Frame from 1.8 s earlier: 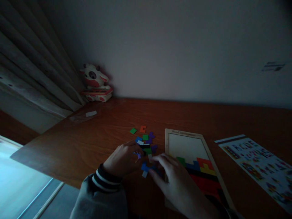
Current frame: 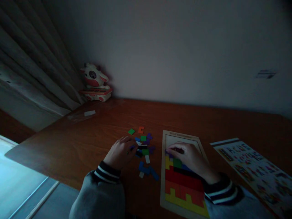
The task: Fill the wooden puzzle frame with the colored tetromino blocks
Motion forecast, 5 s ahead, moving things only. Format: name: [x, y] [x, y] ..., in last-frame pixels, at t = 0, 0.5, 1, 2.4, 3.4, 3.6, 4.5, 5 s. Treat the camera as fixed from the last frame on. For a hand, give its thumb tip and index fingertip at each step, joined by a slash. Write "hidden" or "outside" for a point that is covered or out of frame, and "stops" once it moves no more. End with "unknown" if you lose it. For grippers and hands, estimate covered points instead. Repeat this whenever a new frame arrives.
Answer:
black straight puzzle block: [143, 147] [143, 147] [143, 147] [143, 147] [143, 147] [143, 147] [144, 148] [160, 151]
left hand: [136, 147]/[138, 147] [138, 146]/[139, 148] [142, 150]/[145, 143] [135, 143]/[134, 139] [138, 140]/[142, 136] [141, 141]/[142, 138] [146, 146]/[148, 144] [167, 153]/[164, 151]
right hand: [168, 149]/[167, 152] [168, 152]/[171, 155] [171, 146]/[171, 150] [201, 149]/[198, 149] [203, 148]/[200, 149] [202, 149]/[199, 149] [201, 148]/[198, 149] [184, 157]/[180, 153]

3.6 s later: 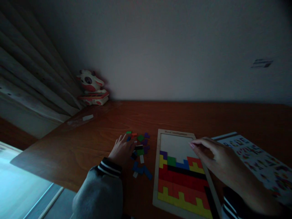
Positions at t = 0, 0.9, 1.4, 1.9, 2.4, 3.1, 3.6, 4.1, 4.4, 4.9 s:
black straight puzzle block: [139, 147] [139, 148] [153, 151] [176, 146] [177, 151] [176, 152] stops
left hand: [135, 142]/[138, 139] [140, 147]/[143, 145] [158, 153]/[156, 151] [169, 160]/[168, 156] [176, 178]/[177, 170] [175, 177]/[176, 170] [174, 175]/[177, 171] [175, 178]/[178, 168] [176, 178]/[178, 167] [182, 188]/[179, 167]
right hand: [192, 146]/[191, 147] [191, 146]/[190, 147] [173, 155]/[170, 152] [177, 147]/[176, 142] [179, 149]/[174, 143] [177, 152]/[174, 145] [176, 154]/[176, 149] [179, 157]/[179, 149] [179, 161]/[177, 149] [179, 152]/[176, 145]

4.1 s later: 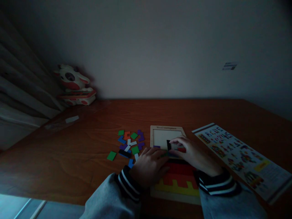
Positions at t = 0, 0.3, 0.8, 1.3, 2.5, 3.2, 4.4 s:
orange U-shaped puzzle block: [127, 135] [127, 135] [127, 135] [127, 135] [127, 135] [126, 136] [158, 143]
left hand: [169, 168]/[170, 159] [169, 168]/[171, 158] [175, 176]/[171, 158] [173, 173]/[170, 160] [126, 138]/[129, 134] [127, 140]/[128, 133] [158, 146]/[155, 136]
right hand: [171, 149]/[170, 143] [171, 153]/[169, 142] [170, 145]/[168, 139] [169, 147]/[168, 141] [170, 145]/[169, 142] [169, 140]/[167, 139] [160, 141]/[162, 144]

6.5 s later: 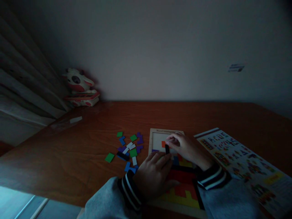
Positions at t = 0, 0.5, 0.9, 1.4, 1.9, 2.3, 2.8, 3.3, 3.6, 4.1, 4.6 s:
green square puzzle block: [109, 158] [109, 158] [109, 158] [109, 158] [109, 158] [109, 158] [110, 158] [110, 158] [113, 158] [115, 160] [116, 160]
left hand: [180, 186]/[175, 161] [145, 152]/[146, 148] [124, 145]/[126, 140] [130, 168]/[129, 165] [130, 165]/[131, 166] [125, 169]/[132, 165] [123, 158]/[127, 157] [111, 158]/[115, 154] [112, 159]/[119, 154] [119, 160]/[125, 150] [120, 159]/[125, 151]
right hand: [168, 141]/[167, 141] [184, 142]/[181, 141] [168, 156]/[166, 153] [139, 176]/[135, 172] [135, 176]/[134, 171] [138, 174]/[132, 173] [136, 174]/[130, 172] [138, 176]/[130, 174] [134, 176]/[127, 175] [143, 167]/[138, 163] [140, 154]/[140, 149]

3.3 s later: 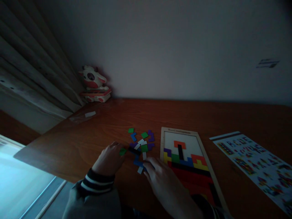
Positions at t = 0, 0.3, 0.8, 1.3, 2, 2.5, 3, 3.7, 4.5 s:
purple puzzle block: [151, 147] [151, 147] [151, 147] [152, 147] [186, 143] [186, 153] [185, 154] [185, 157] [185, 157]
left hand: [124, 152]/[127, 149] [124, 153]/[131, 149] [131, 155]/[136, 146] [131, 154]/[136, 147] [140, 149]/[145, 145] [147, 152]/[150, 149] [146, 152]/[150, 150] [146, 152]/[150, 150] [148, 155]/[152, 151]
right hand: [150, 172]/[142, 169] [146, 171]/[139, 170] [155, 164]/[150, 160] [151, 151]/[152, 146] [188, 140]/[186, 142] [185, 148]/[184, 150] [184, 149]/[184, 152] [181, 143]/[179, 141] [180, 144]/[177, 142]

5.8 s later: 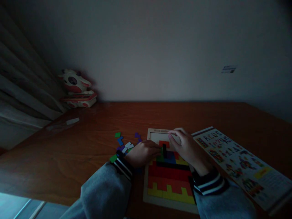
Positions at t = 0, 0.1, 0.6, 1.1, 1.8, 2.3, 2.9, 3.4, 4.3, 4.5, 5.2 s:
blue puzzle block: [137, 170] [137, 170] [137, 170] [137, 170] [133, 171] [131, 176] [129, 185] [138, 177] [170, 149] [169, 147] [168, 145]
left hand: [161, 156]/[162, 153] [162, 157]/[163, 152] [163, 160]/[163, 153] [136, 141]/[138, 139] [126, 143]/[129, 142] [129, 144]/[132, 142] [130, 144]/[132, 143] [135, 148]/[139, 146] [166, 162]/[167, 150] stops
right hand: [170, 136]/[168, 134] [170, 137]/[168, 136] [164, 142]/[162, 141] [165, 141]/[163, 141] [134, 176]/[134, 169] [133, 182]/[129, 175] [129, 195]/[122, 182] [140, 180]/[137, 181] [173, 154]/[166, 153] [173, 156]/[164, 152] [172, 155]/[162, 147]

